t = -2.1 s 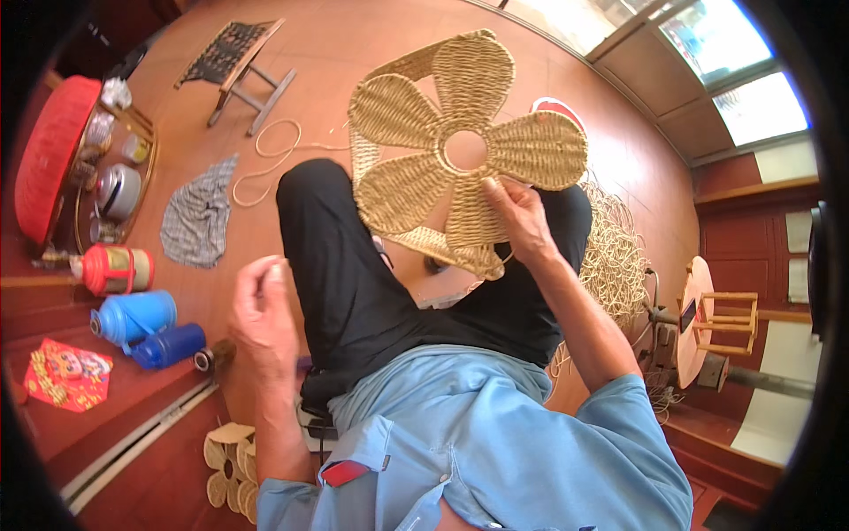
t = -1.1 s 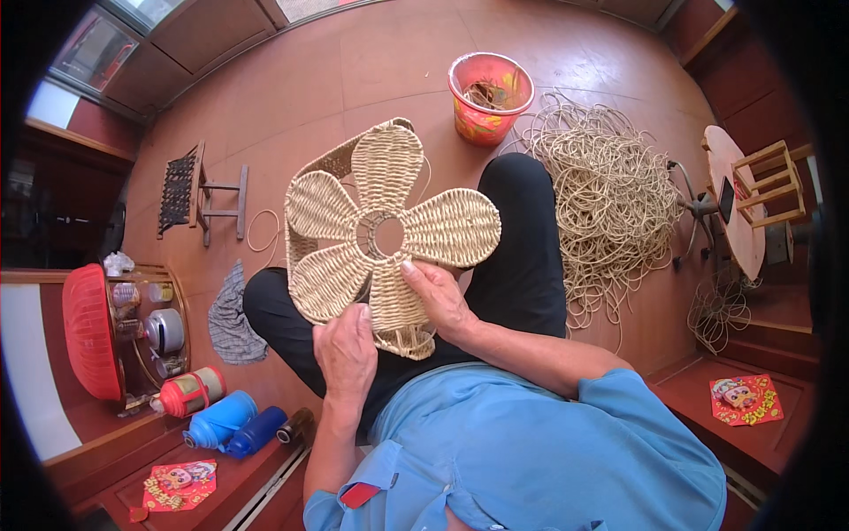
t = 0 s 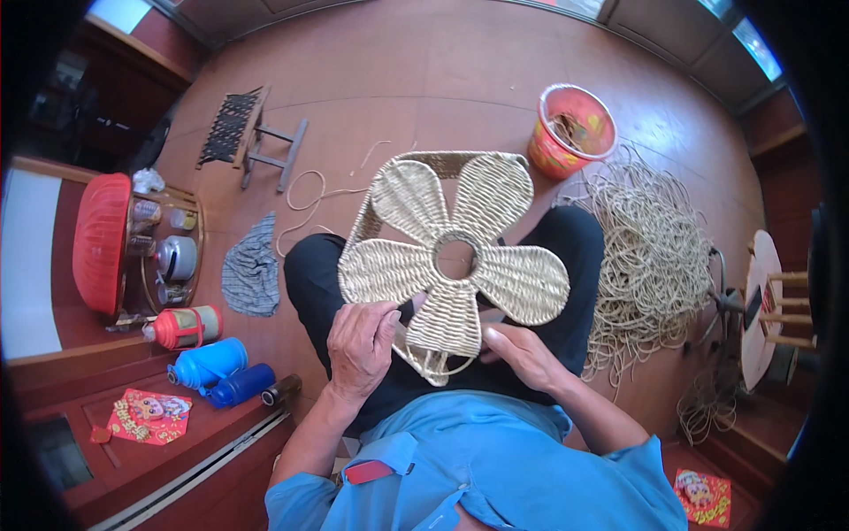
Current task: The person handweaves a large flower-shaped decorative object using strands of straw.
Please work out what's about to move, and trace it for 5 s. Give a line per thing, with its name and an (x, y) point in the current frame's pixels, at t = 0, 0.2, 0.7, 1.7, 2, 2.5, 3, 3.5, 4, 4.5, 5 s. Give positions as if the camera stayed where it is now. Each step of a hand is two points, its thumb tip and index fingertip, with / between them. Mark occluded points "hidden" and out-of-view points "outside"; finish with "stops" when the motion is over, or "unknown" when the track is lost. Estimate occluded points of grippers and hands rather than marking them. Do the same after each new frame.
woven straw flower frame: (454, 258) (452, 257) (452, 257) (452, 257) (452, 257) (459, 258) (445, 252) (444, 256) (441, 259) (432, 265) (429, 266)
long straw strand: (318, 199) (318, 199) (318, 199) (306, 234) (275, 305) (403, 300) (403, 328) (386, 338) (415, 370) (423, 367) (430, 366)
left hand: (394, 313)/(389, 309) (288, 266)/(287, 263) (329, 267)/(331, 263) (260, 246)/(260, 246) (257, 284)/(263, 269) (387, 310)/(387, 306) (399, 332)/(397, 329) (379, 355)/(384, 346) (409, 379)/(413, 375) (411, 378)/(417, 378) (419, 379)/(423, 375)
right hand: (488, 331)/(468, 332) (537, 344)/(523, 352) (624, 235)/(620, 239) (612, 230)/(611, 228) (557, 330)/(561, 316) (469, 311)/(458, 301) (458, 277)/(445, 292) (483, 369)/(466, 322) (439, 386)/(440, 354) (443, 380)/(443, 349) (445, 380)/(444, 347)

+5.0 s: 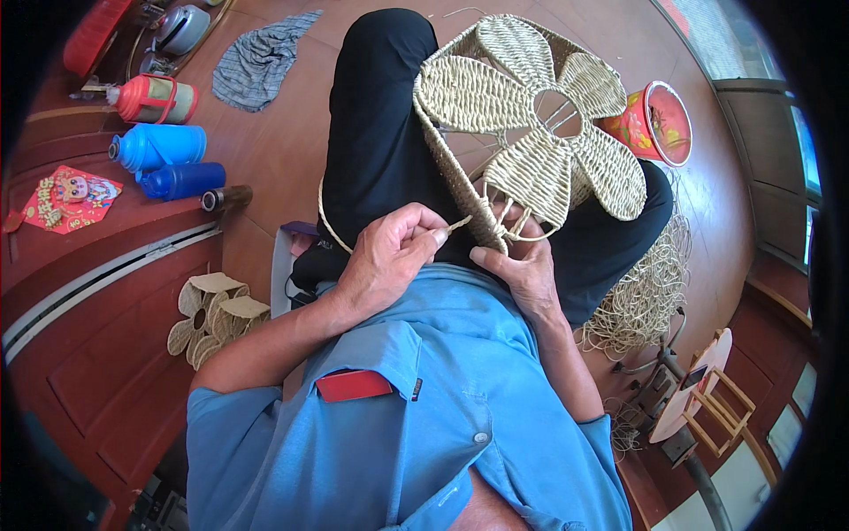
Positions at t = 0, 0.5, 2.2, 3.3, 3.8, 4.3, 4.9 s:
long straw strand: (454, 227) (461, 233) (450, 222) (458, 216) (465, 219) (483, 218) (476, 215)
left hand: (441, 234)/(441, 233) (453, 238)/(453, 236) (467, 222)/(460, 218) (460, 218)/(453, 217) (457, 228)/(456, 216) (481, 208)/(507, 191) (474, 208)/(480, 187)
right hand: (472, 251)/(485, 213) (471, 260)/(482, 218) (470, 259)/(479, 220) (482, 220)/(470, 204) (485, 210)/(470, 195) (496, 204)/(485, 193) (500, 210)/(487, 196)

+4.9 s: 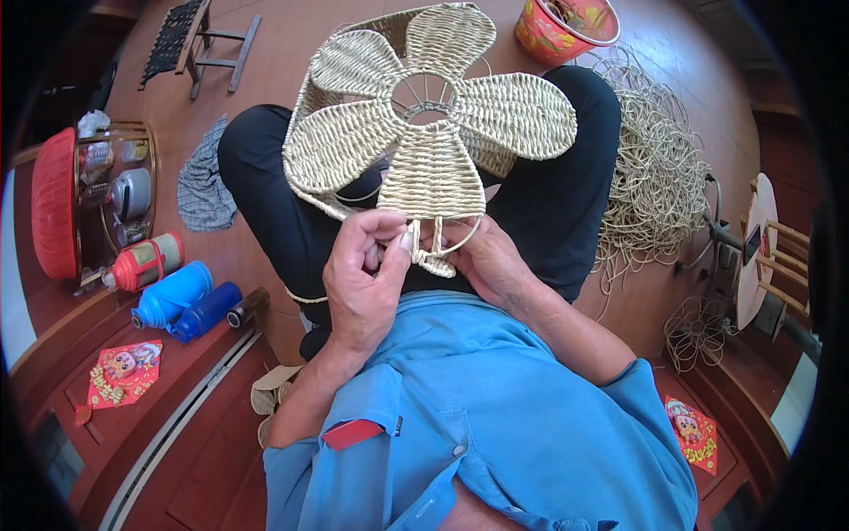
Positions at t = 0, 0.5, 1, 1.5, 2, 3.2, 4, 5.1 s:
long straw strand: (414, 239) (435, 228) (434, 231) (431, 233) (431, 241) (431, 261) (429, 244) (435, 256)
left hand: (403, 239)/(397, 218) (415, 237)/(422, 220) (415, 236)/(413, 233) (424, 258)/(419, 242) (418, 273)/(421, 235) (412, 270)/(412, 248) (414, 248)/(412, 240) (414, 264)/(419, 250)
right hand: (437, 218)/(424, 209) (439, 227)/(419, 221) (435, 246)/(421, 227) (436, 241)/(422, 226) (438, 243)/(423, 239) (448, 279)/(439, 271) (469, 252)/(463, 247) (446, 257)/(438, 259)

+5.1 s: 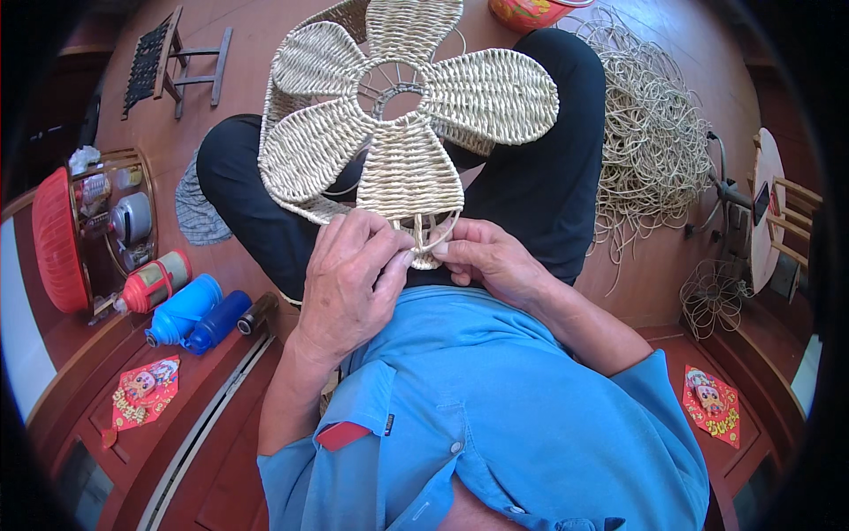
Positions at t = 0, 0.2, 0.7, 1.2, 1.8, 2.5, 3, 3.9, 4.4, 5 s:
long straw strand: (422, 247) (423, 249) (421, 245) (417, 234) (411, 249) (412, 242) (423, 271) (419, 258) (417, 257) (428, 258)
left hand: (400, 258)/(403, 243) (402, 259)/(402, 246) (403, 259)/(401, 245) (399, 237)/(410, 214) (373, 245)/(378, 230) (403, 245)/(398, 233) (406, 269)/(404, 256) (369, 246)/(369, 232) (393, 262)/(390, 242) (409, 276)/(406, 251)
right hand: (434, 247)/(427, 250) (438, 256)/(438, 254) (436, 242)/(444, 235) (431, 238)/(443, 232) (449, 250)/(444, 250) (416, 210)/(408, 209) (443, 235)/(437, 223) (445, 270)/(437, 264) (451, 275)/(448, 269) (455, 279)/(455, 271)

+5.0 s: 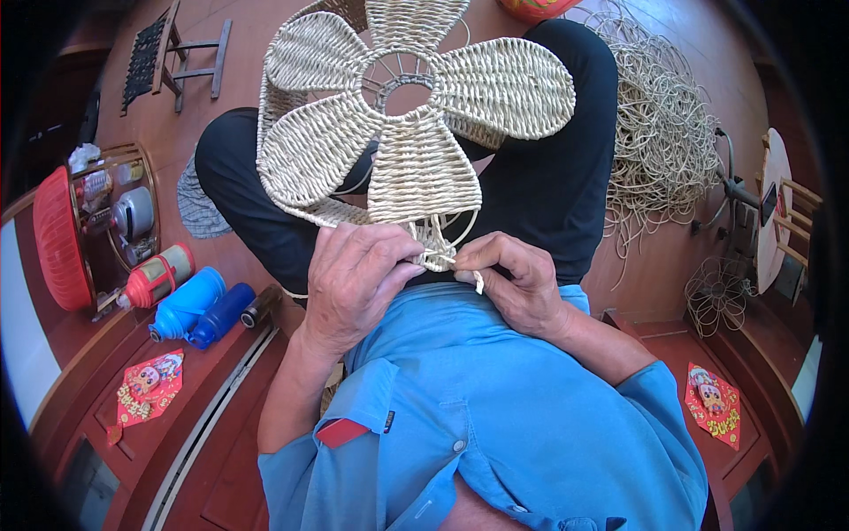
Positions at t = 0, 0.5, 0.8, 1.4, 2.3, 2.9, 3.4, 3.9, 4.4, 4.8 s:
long straw strand: (435, 256) (427, 251) (427, 249) (438, 255) (419, 263) (434, 245) (435, 250) (453, 255) (446, 257) (444, 256)
left hand: (415, 274)/(413, 250) (394, 250)/(394, 232) (396, 242)/(399, 228) (407, 261)/(431, 239) (407, 261)/(413, 245) (415, 255)/(417, 240) (409, 253)/(416, 241) (434, 252)/(436, 239) (416, 266)/(423, 246) (420, 266)/(427, 247)
right hand: (462, 278)/(463, 270) (462, 269)/(459, 266) (460, 266)/(453, 263) (454, 272)/(450, 269) (441, 284)/(436, 275) (443, 236)/(423, 228) (452, 252)/(444, 265) (465, 252)/(456, 255) (464, 255)/(456, 254) (466, 259)/(461, 256)

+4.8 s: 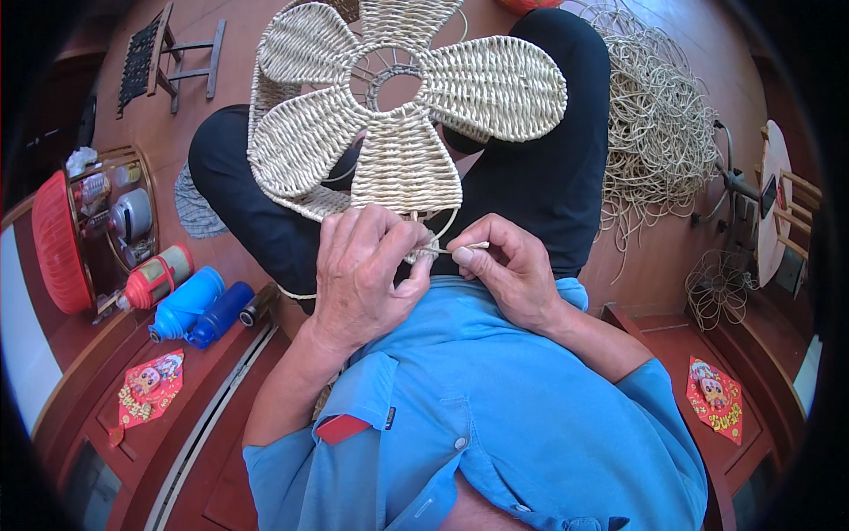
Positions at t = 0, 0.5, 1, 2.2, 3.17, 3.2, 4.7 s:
long straw strand: (435, 250) (432, 271) (420, 243) (425, 240) (432, 240) (431, 240) (403, 240)
left hand: (411, 260)/(417, 240) (415, 263)/(414, 249) (405, 247)/(400, 235) (403, 253)/(405, 238) (420, 250)/(421, 238) (422, 249)/(422, 238) (367, 221)/(368, 204)
right hand: (458, 252)/(453, 249) (441, 283)/(436, 268) (443, 236)/(430, 233) (436, 231)/(435, 241) (445, 239)/(446, 235) (443, 239)/(445, 235) (429, 227)/(420, 225)

